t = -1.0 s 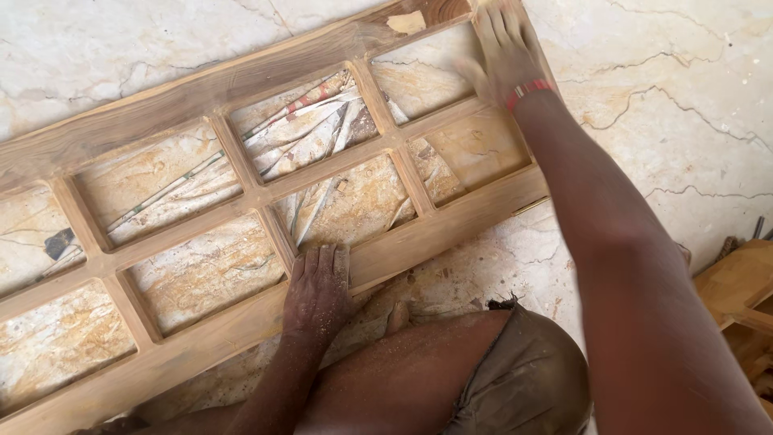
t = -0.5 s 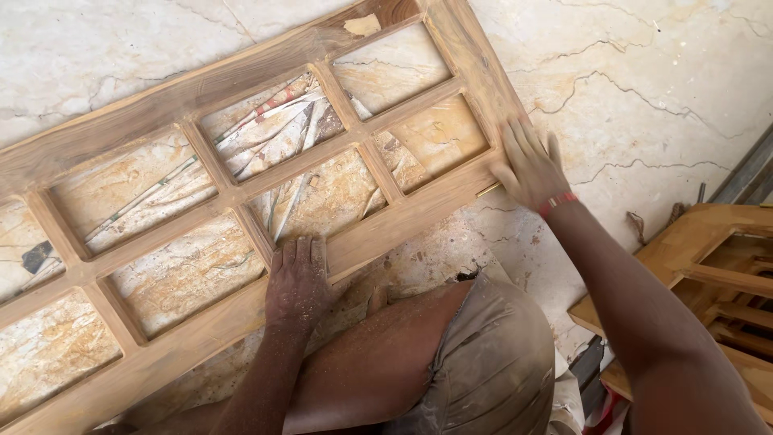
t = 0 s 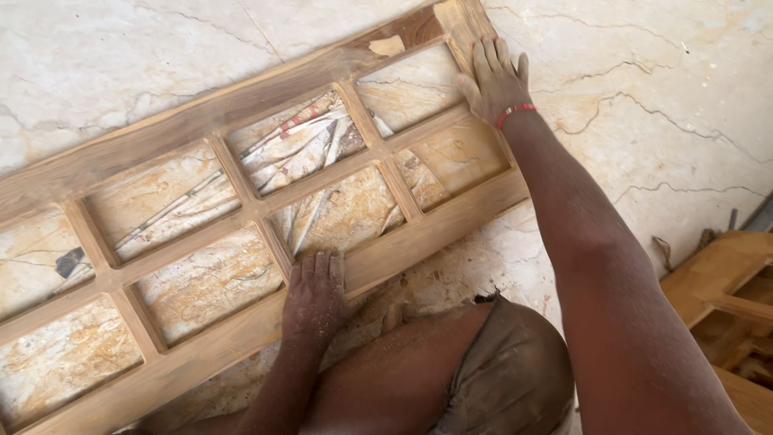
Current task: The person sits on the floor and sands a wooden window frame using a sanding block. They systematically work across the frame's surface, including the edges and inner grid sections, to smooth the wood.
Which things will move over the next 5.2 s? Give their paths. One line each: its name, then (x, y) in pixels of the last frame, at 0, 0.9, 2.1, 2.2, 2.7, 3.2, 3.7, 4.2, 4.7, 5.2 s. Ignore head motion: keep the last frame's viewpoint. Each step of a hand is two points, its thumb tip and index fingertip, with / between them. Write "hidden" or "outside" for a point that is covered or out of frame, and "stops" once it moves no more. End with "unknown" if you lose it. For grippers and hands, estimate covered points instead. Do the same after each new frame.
small reddish-brown sandpaper piece: (490, 66) (462, 44) (430, 51) (374, 36) (385, 71) (442, 42) (423, 44) (179, 141) (360, 71) (31, 208)
left hand: (363, 290)/(334, 251) (366, 288)/(339, 255) (358, 278)/(340, 248) (360, 279)/(341, 249) (367, 283)/(333, 246) (355, 282)/(335, 250) (352, 284)/(337, 252) (372, 283)/(341, 247) (368, 286)/(344, 244) (365, 277)/(353, 246)
right hand: (462, 78)/(480, 43) (403, 57)/(421, 18) (353, 48)/(372, 34) (320, 73)/(340, 51) (371, 78)/(375, 37) (418, 57)/(410, 21) (388, 50)/(395, 17) (134, 175)/(150, 110) (312, 96)/(335, 51) (14, 247)/outside

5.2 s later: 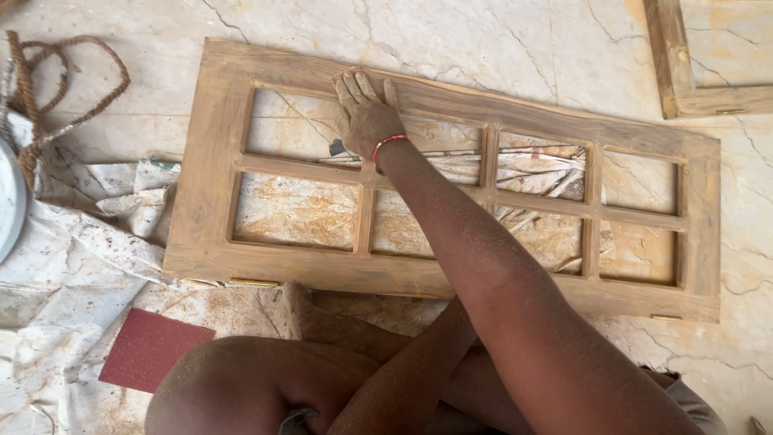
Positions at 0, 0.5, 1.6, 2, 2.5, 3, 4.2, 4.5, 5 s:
small reddish-brown sandpaper piece: (361, 99) (499, 127) (474, 180) stops
left hand: (520, 305)/(528, 276) (519, 302)/(525, 275) (371, 220)/(376, 196) (479, 248)/(447, 223) (393, 249)/(401, 216) (488, 296)/(469, 213) outside outside/(335, 433) outside
right hand: (337, 115)/(343, 77) (479, 141)/(490, 112) outside (514, 281)/(464, 259) outside (634, 384)/(546, 287) outside outside outside

